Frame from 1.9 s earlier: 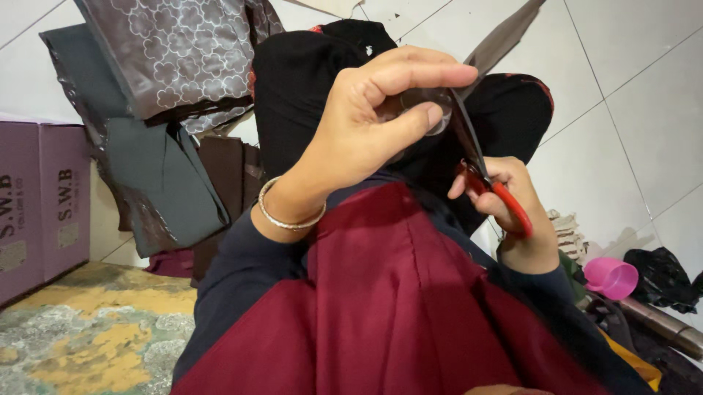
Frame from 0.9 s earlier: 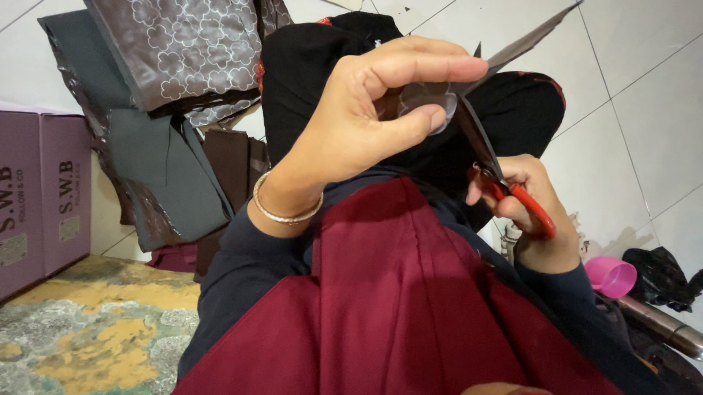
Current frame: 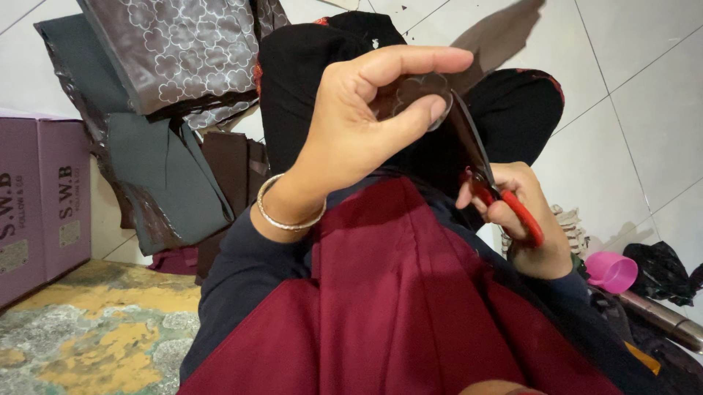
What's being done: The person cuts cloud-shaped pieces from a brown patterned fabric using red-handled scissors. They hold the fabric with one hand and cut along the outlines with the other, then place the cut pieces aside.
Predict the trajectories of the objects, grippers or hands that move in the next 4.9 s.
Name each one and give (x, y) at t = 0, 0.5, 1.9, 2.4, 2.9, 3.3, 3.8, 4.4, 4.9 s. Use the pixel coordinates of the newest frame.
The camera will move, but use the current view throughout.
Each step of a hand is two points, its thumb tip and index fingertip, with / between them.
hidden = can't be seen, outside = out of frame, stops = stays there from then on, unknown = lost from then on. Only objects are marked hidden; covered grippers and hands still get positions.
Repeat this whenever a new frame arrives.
red-handled scissors: (487, 182) (488, 186) (499, 172) (488, 141) (495, 149) (512, 154) (510, 157) (500, 151) (510, 162)
brown patterned fabric sheet: (494, 42) (506, 74) (508, 46) (493, 27) (455, 75) (473, 69) (484, 63) (516, 43) (500, 53)
brown cloud-shaped cutout: (423, 97) (420, 100) (446, 79) (445, 47) (453, 53) (458, 60) (458, 68) (474, 71) (474, 94)
left hand: (440, 106)/(457, 66) (435, 113)/(454, 62) (449, 75)/(461, 59) (452, 36)/(461, 23) (450, 29)/(456, 21) (457, 39)/(468, 8) (458, 48)/(466, 9) (477, 65)/(481, 21) (481, 92)/(490, 23)
right hand: (497, 216)/(470, 211) (493, 223)/(480, 211) (520, 193)/(485, 199) (508, 161)/(472, 183) (510, 170)/(476, 177) (519, 178)/(494, 185) (527, 184)/(495, 191) (518, 174)/(476, 178) (534, 188)/(476, 188)

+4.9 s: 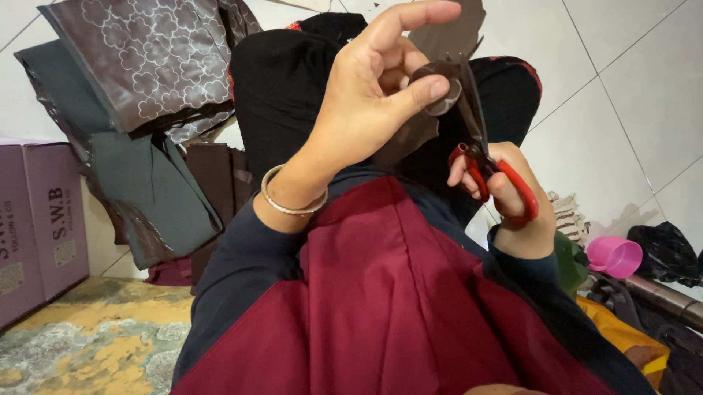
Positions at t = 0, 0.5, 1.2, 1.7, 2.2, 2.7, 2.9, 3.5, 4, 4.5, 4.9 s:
red-handled scissors: (479, 154) (474, 154) (471, 154) (473, 159) (486, 154) (535, 98) (542, 74) (564, 22) (516, 63) (454, 113) (456, 119)
brown patterned fabric sheet: (445, 46) (461, 58) (458, 60) (435, 77) (432, 131) (399, 145) stops
brown cloud-shaped cutout: (436, 88) (441, 97) (443, 99) (440, 107) (432, 107) (435, 65) (449, 61) (462, 63) (431, 58) (419, 54) (426, 63)
left hand: (443, 85)/(442, 16) (450, 97)/(447, 37) (450, 99)/(449, 47) (447, 106)/(458, 29) (443, 104)/(462, 9) (437, 54)/(436, 30) (436, 61)/(427, 49) (450, 89)/(450, 72) (429, 52)/(433, 41) (436, 61)/(428, 42) (439, 71)/(427, 49)
right hand: (498, 180)/(452, 182) (488, 183)/(451, 185) (480, 185)/(462, 187) (485, 192)/(467, 186) (498, 191)/(485, 178) (481, 139)/(489, 117) (464, 109)/(485, 90) (482, 46)/(503, 37) (448, 91)/(452, 85) (461, 160)/(429, 127) (462, 166)/(432, 142)

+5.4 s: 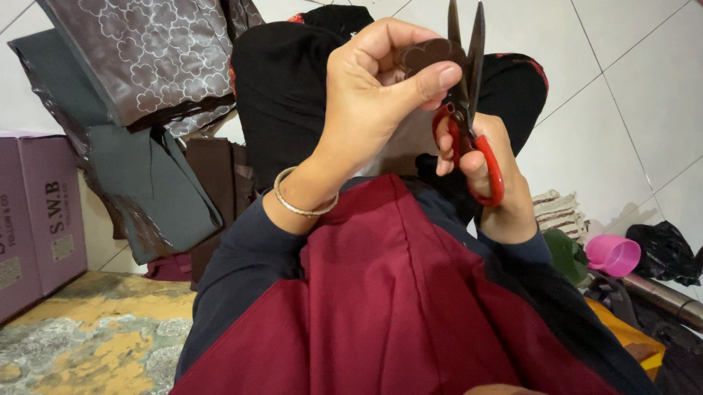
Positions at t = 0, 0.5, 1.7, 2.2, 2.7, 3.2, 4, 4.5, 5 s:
red-handled scissors: (464, 118) (472, 124) (508, 86) (544, 61) (575, 36) (578, 32) (470, 103) (473, 117) (472, 117)
brown cloud-shaped cutout: (433, 61) (430, 67) (417, 39) (453, 61) (463, 82) (466, 71) (438, 71) (436, 79) (433, 80)
left hand: (448, 71)/(439, 44) (447, 77)/(438, 52) (433, 52)/(430, 37) (449, 65)/(446, 63) (459, 96)/(458, 93) (456, 99)/(454, 70) (436, 65)/(439, 51) (438, 72)/(436, 64) (437, 71)/(435, 66)
right hand: (479, 164)/(448, 154) (491, 167)/(464, 154) (488, 132)/(476, 121) (466, 85)/(491, 78) (485, 66)/(515, 59) (491, 53)/(520, 47) (457, 136)/(447, 119) (499, 165)/(451, 142) (493, 158)/(464, 146)

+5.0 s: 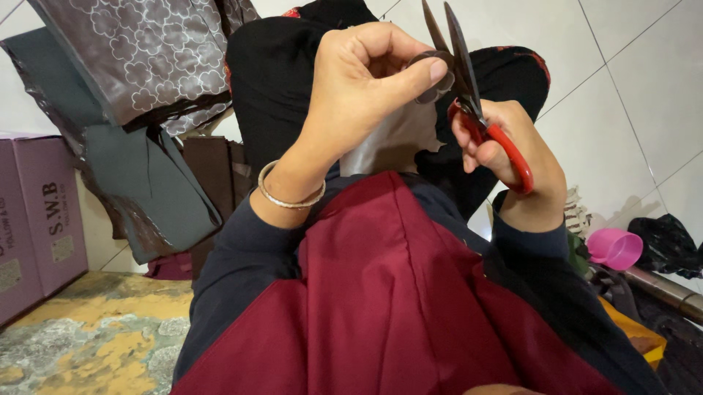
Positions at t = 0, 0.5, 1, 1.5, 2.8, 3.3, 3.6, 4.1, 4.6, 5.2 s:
red-handled scissors: (472, 112) (505, 68) (539, 49) (525, 43) (501, 24) (501, 26) (492, 29) (492, 42) (516, 53) (510, 56)
brown cloud-shaped cutout: (432, 75) (444, 61) (465, 62) (453, 55) hidden hidden hidden (411, 48) (440, 65) (431, 76)
left hand: (435, 65)/(434, 60) (438, 54)/(439, 42) (440, 64)/(445, 63) (418, 43)/(431, 46) unknown
right hand: (494, 155)/(465, 141) (486, 127)/(462, 95) (482, 75)/(487, 67) (476, 67)/(470, 65) (477, 11)/(466, 23) (474, 16)/(466, 26) (463, 26)/(457, 39) (447, 68)/(437, 62) (458, 78)/(451, 79) (444, 82)/(447, 76)

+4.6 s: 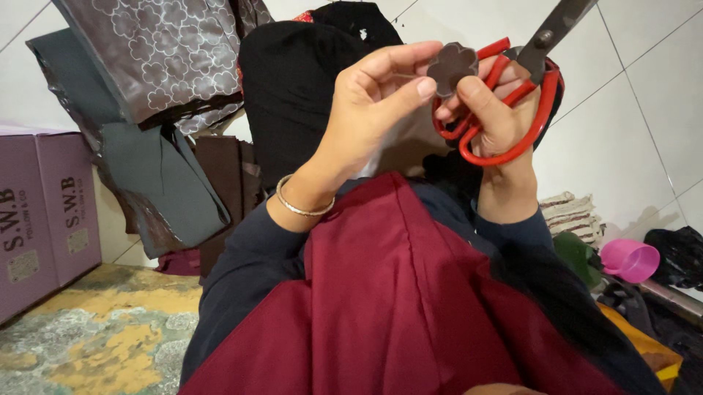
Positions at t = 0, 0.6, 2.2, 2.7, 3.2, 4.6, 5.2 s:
red-handled scissors: (532, 57) (526, 60) (574, 55) (577, 61) (547, 60) (541, 84) (562, 73)
brown patterned fabric sheet: (409, 145) (409, 145) (409, 145) (409, 145) (409, 145) (401, 56) (377, 67)
brown cloud-shaped cutout: (453, 68) (443, 79) hidden hidden hidden hidden hidden
left hand: (424, 85)/(432, 46) (432, 93)/(436, 62) unknown
right hand: (471, 82)/(464, 83) (457, 86)/(460, 80) (551, 51)/(540, 65) (558, 69)/(547, 81) (506, 72)/(507, 82) (467, 83)/(482, 85) (497, 84)/(503, 62)

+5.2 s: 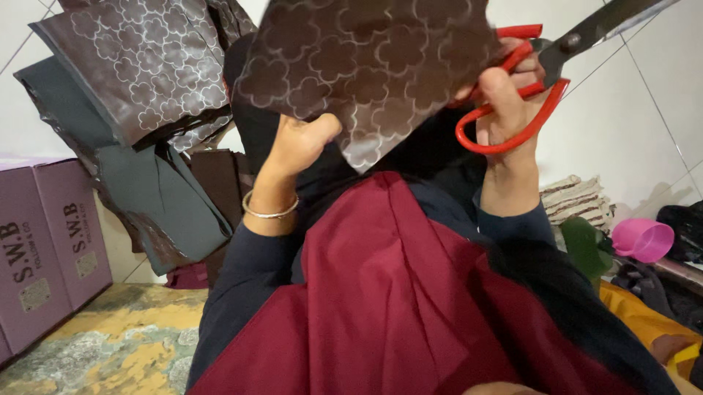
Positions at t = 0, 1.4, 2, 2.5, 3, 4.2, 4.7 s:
red-handled scissors: (554, 57) (418, 107) (422, 112) (426, 114) (453, 114) (471, 138) (464, 136)
brown patterned fabric sheet: (362, 66) (309, 66) (312, 76) (314, 75) (297, 62) (329, 54) (328, 58)
left hand: (333, 124)/(336, 109) (396, 60)/(418, 67) (395, 61)/(417, 113) (398, 64)/(412, 111) (384, 61)/(393, 68) (410, 79)/(413, 77) (411, 81)/(416, 86)
right hand: (486, 74)/(491, 50) (403, 155)/(389, 107) (408, 141)/(391, 116) (412, 145)/(396, 127) (450, 154)/(441, 145) (458, 181)/(473, 158) (454, 180)/(462, 157)

